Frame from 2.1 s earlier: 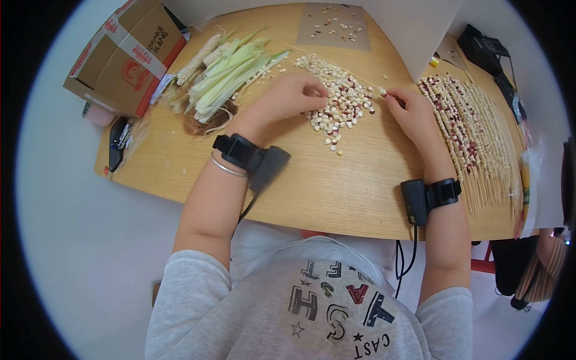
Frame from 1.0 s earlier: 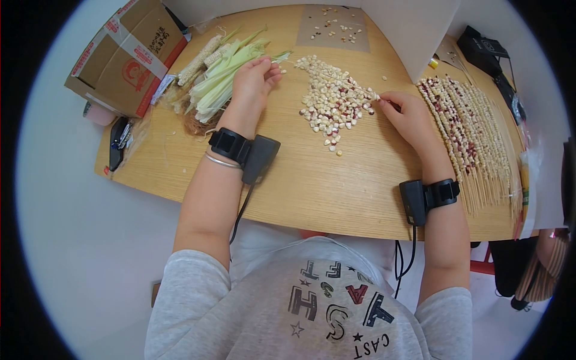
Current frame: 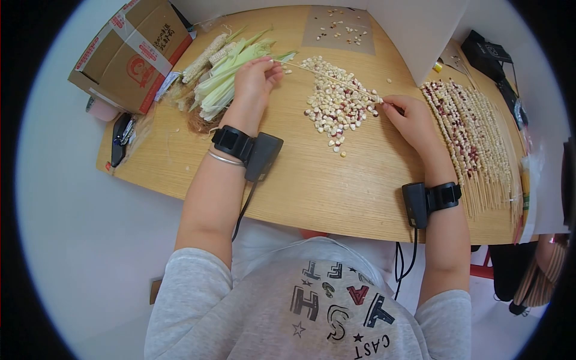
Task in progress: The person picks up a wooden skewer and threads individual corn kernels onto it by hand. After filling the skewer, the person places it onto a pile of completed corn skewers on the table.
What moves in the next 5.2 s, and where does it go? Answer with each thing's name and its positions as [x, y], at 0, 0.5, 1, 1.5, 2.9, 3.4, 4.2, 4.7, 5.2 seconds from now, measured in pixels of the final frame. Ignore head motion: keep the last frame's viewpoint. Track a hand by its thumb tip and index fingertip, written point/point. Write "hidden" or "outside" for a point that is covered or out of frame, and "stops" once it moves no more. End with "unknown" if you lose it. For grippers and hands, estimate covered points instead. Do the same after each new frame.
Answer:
thin wooden skewer: [335, 79] [335, 80] [334, 80] [337, 80] [332, 70] [329, 69] [345, 57] [340, 65] [338, 69]
pale corn kernel: [271, 60] [271, 60] [271, 60] [275, 61] [269, 42] hidden hidden hidden hidden
left hand: [270, 60]/[270, 57] [269, 60]/[270, 56] [268, 60]/[270, 56] [272, 60]/[273, 57] [266, 44]/[266, 48] [285, 51]/[281, 55] [317, 80]/[317, 78] [314, 82]/[315, 78] [338, 108]/[339, 104]

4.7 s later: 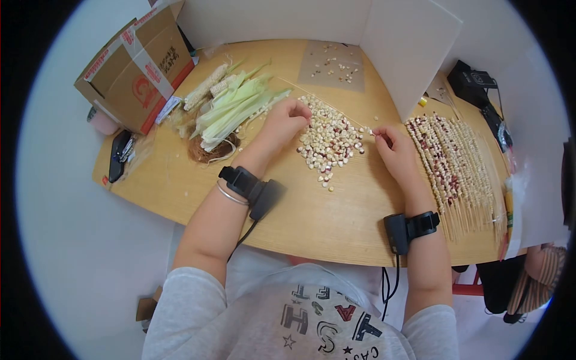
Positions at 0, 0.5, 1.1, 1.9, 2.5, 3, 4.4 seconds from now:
thin wooden skewer: [331, 105] [330, 108] [331, 108] [329, 119] [327, 117] [328, 119] [327, 114]
left hand: [307, 121]/[309, 118] [328, 146]/[329, 142] [303, 111]/[304, 107] [267, 97]/[272, 98] [268, 97]/[271, 94] [270, 96]/[272, 94] [269, 91]/[268, 94]

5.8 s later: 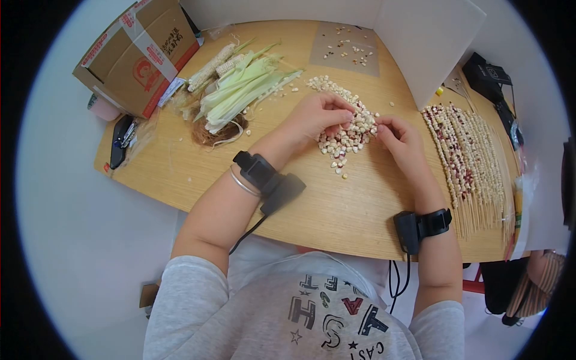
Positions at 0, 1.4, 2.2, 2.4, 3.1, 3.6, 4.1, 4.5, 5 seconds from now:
thin wooden skewer: [329, 96] [334, 74] [348, 96] stops
left hand: [350, 115]/[351, 113] [347, 129]/[346, 121] [291, 81]/[294, 79] [283, 78]/[287, 76] [282, 79]/[287, 75] [283, 77]/[288, 75] [282, 73]/[287, 74] [286, 70]/[285, 73] [288, 69]/[286, 72]
right hand: [378, 130]/[373, 125] [382, 125]/[377, 123] [398, 124]/[396, 120] [399, 125]/[395, 120] [398, 126]/[395, 122] stops

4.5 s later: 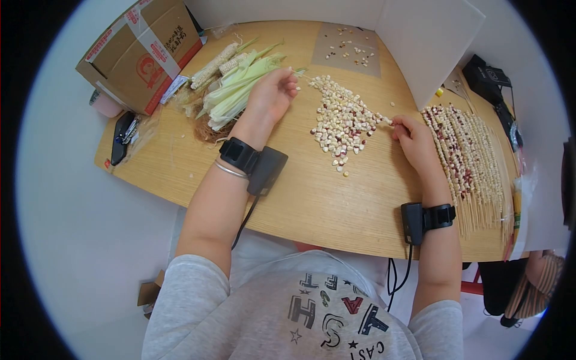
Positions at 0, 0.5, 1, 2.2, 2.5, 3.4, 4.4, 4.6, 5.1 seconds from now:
thin wooden skewer: [346, 97] [346, 96] [339, 91] [331, 102] [329, 101] [350, 84] [342, 101] stops
pale corn kernel: [290, 68] [292, 67] hidden [367, 119] [366, 119] hidden hidden hidden hidden
left hand: [289, 69]/[288, 72] [291, 67]/[289, 70] [312, 78]/[309, 80] [363, 116]/[363, 121] [364, 117]/[365, 120] [346, 126]/[346, 117] [287, 78]/[293, 78] [290, 77]/[297, 78] [294, 76]/[297, 72]
right hand: [398, 127]/[394, 123] [399, 127]/[394, 125] [389, 129]/[385, 126] [375, 128]/[375, 124] [376, 127]/[375, 123] [388, 127]/[390, 119] [385, 131]/[386, 123] stops

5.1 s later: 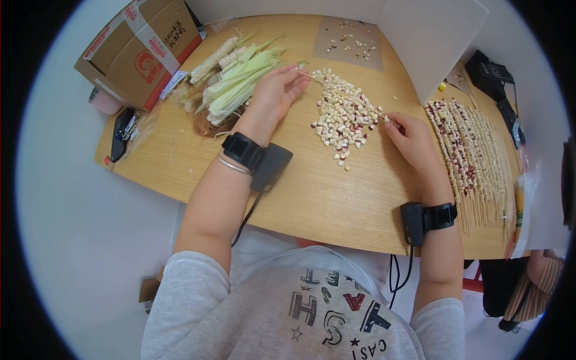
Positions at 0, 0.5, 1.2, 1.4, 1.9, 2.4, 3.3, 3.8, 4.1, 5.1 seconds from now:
thin wooden skewer: [347, 95] [347, 96] [346, 88] [346, 89] [338, 90] [339, 89] [330, 89] [330, 89] [329, 88] [324, 88]
pale corn kernel: [298, 69] [299, 69] [297, 61] [297, 61] [279, 64] [281, 61] [354, 105] [356, 106] [357, 108] hidden
left hand: [294, 69]/[297, 65] [294, 70]/[298, 66] [297, 65]/[302, 67] [293, 64]/[298, 67] [277, 65]/[279, 68] [281, 63]/[280, 67] [352, 103]/[353, 108] [353, 103]/[354, 110] [355, 105]/[355, 111] [358, 104]/[356, 114]
right hand: [387, 125]/[388, 118] [388, 125]/[387, 118] [386, 122]/[385, 114] [385, 124]/[384, 115] [393, 122]/[392, 117] [396, 121]/[393, 117] [380, 123]/[378, 118] [381, 122]/[381, 118] [380, 123]/[380, 119] [375, 123]/[375, 116]

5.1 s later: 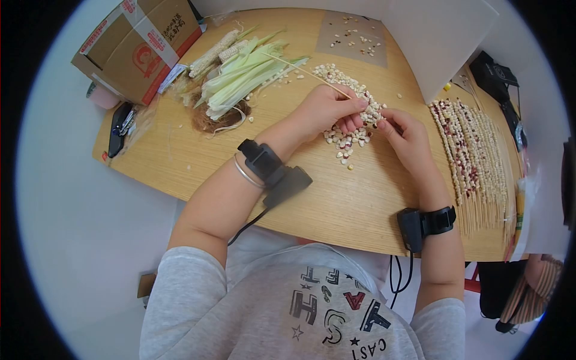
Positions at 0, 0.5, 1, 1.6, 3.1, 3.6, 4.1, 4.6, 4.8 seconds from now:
thin wooden skewer: [328, 84] [333, 83] [337, 86] [357, 72] [345, 91] [346, 91] [348, 90] [342, 86] [343, 86]
left hand: [364, 102]/[361, 112] [368, 100]/[365, 119] [366, 97]/[366, 117] [347, 115]/[348, 104] [284, 65]/[285, 60] [285, 64]/[289, 61] [289, 62]/[292, 60] [277, 58]/[279, 60] [278, 58]/[280, 61]
right hand: [381, 122]/[380, 115] [379, 124]/[378, 119] [382, 122]/[379, 118] [397, 118]/[397, 106] [393, 126]/[390, 114] [393, 126]/[390, 114] [397, 125]/[393, 112] [397, 122]/[397, 119] [397, 122]/[398, 119]

